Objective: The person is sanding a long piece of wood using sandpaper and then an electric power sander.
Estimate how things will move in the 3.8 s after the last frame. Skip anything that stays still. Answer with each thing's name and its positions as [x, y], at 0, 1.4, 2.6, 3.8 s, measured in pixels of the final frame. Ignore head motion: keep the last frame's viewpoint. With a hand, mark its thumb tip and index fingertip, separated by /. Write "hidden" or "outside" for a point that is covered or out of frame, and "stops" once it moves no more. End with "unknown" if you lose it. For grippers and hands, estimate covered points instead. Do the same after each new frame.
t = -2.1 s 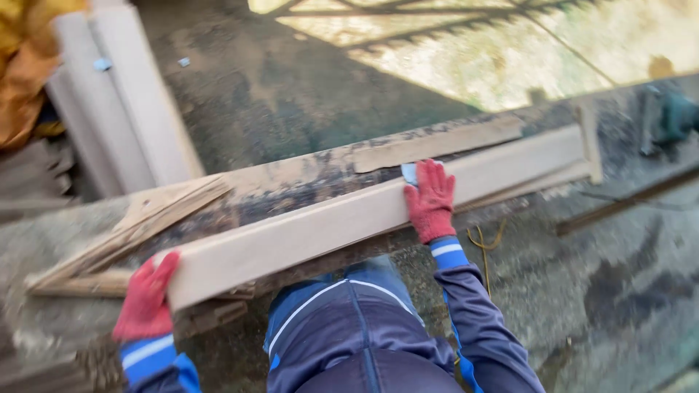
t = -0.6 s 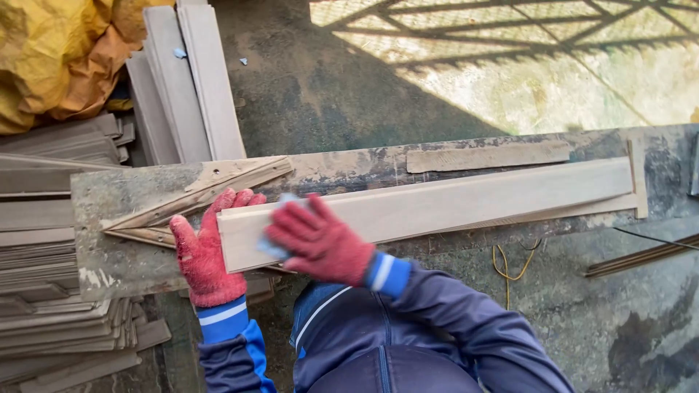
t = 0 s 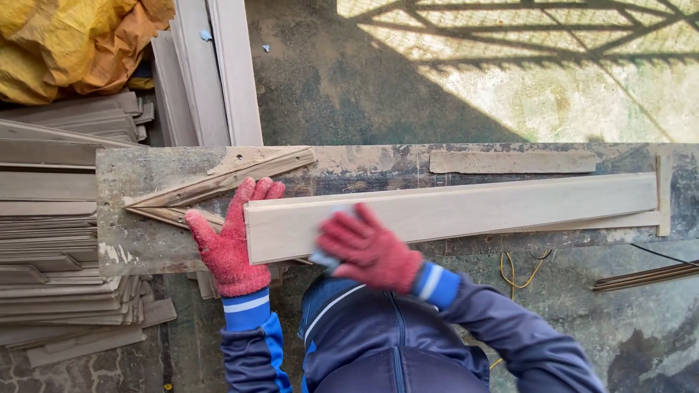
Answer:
long pale wooden plank: [450, 213] [460, 209] [452, 194] [449, 208]
light blue sandpaper piece: [332, 237] [317, 211] [502, 178] [589, 177]
left hand: [190, 216]/[252, 180] [227, 203]/[254, 184] [396, 246]/[386, 197] [380, 230]/[358, 228]
right hand: [332, 274]/[317, 235] [312, 247]/[306, 206] [499, 189]/[501, 168] [576, 189]/[596, 168]

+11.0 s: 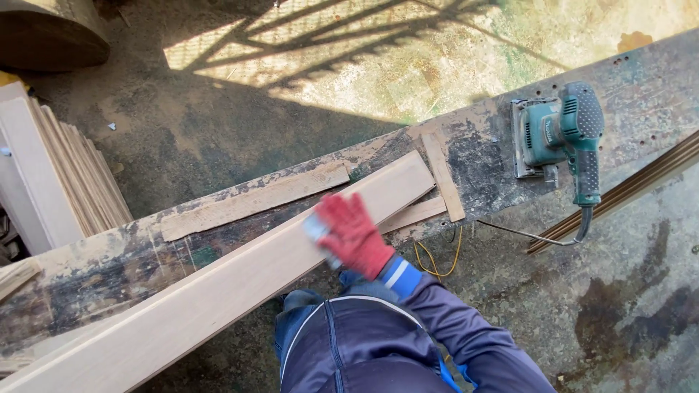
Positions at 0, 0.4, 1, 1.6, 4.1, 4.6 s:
long pale wooden plank: hidden [186, 303] [157, 316] [142, 328] hidden [162, 348]
light blue sandpaper piece: [320, 235] [301, 222] [284, 243] [237, 269] [337, 232] [296, 246]
right hand: [316, 240]/[316, 205] [301, 231]/[303, 196] [270, 250]/[279, 216] [230, 278]/[238, 242] [335, 232]/[338, 199] [289, 258]/[290, 224]

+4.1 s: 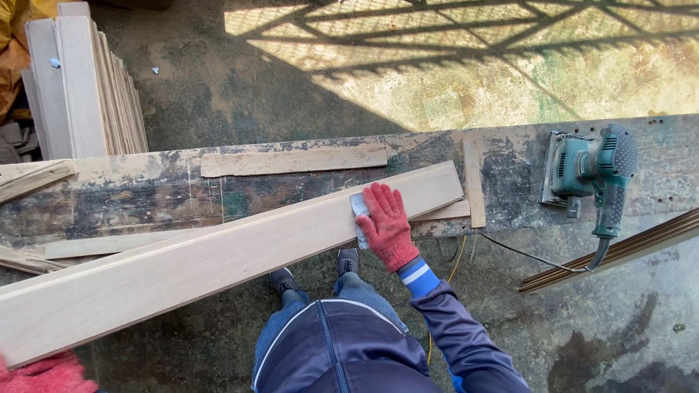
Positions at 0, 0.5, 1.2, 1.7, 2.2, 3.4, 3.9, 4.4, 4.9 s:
long pale wooden plank: hidden [200, 270] [190, 264] [198, 266] [220, 266] [193, 279] [204, 276] [191, 279] [194, 281]
light blue sandpaper piece: [362, 215] [326, 216] [169, 256] [137, 281] [142, 262] outside outside [6, 295] outside
right hand: [360, 214]/[369, 186] [318, 225]/[325, 195] [144, 268]/[150, 217] [142, 308]/[131, 265] [139, 298]/[130, 232] outside outside outside/[19, 281] outside

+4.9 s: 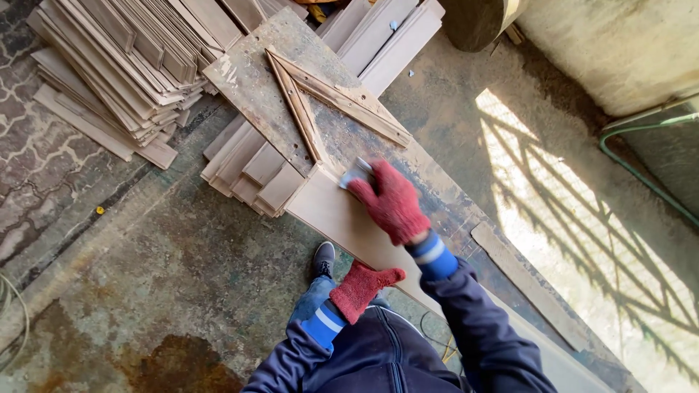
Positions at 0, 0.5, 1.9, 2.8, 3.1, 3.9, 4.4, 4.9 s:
long pale wooden plank: [448, 288] [440, 270] [458, 282] [439, 277] [436, 270] [455, 265] [454, 260] [458, 258]
light blue sandpaper piece: [355, 175] [485, 252] [531, 286] [592, 346] [585, 346] [535, 316] [501, 314] [534, 323]
left hand: [404, 270]/[390, 252] [398, 258]/[376, 234] [400, 257]/[392, 234] [381, 250]/[371, 233] [373, 242]/[363, 223] [393, 236]/[391, 228] [398, 230]/[393, 218] [399, 226]/[395, 221]
right hand: [348, 180]/[363, 166] [475, 255]/[483, 243] [531, 297]/[537, 276] [587, 349]/[602, 337] [570, 352]/[597, 350] [531, 320]/[553, 310] [462, 319]/[527, 309] [515, 319]/[533, 312]

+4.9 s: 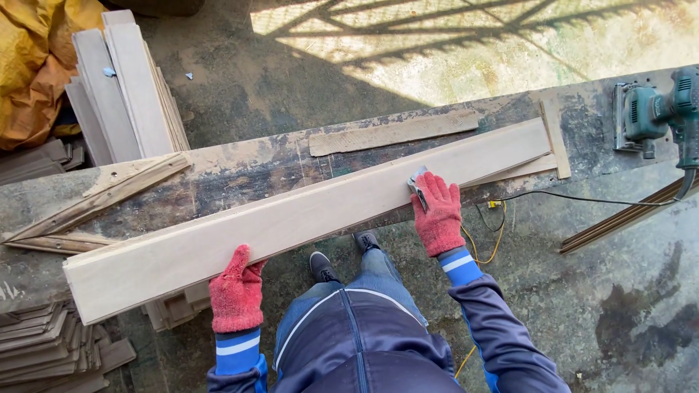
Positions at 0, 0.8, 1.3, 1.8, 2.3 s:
light blue sandpaper piece: [418, 186] [409, 186] [432, 175] [428, 173] [401, 167]
right hand: [404, 198]/[410, 178] [409, 203]/[405, 178] [424, 182]/[431, 168] [421, 182]/[428, 165] [391, 179]/[397, 167]

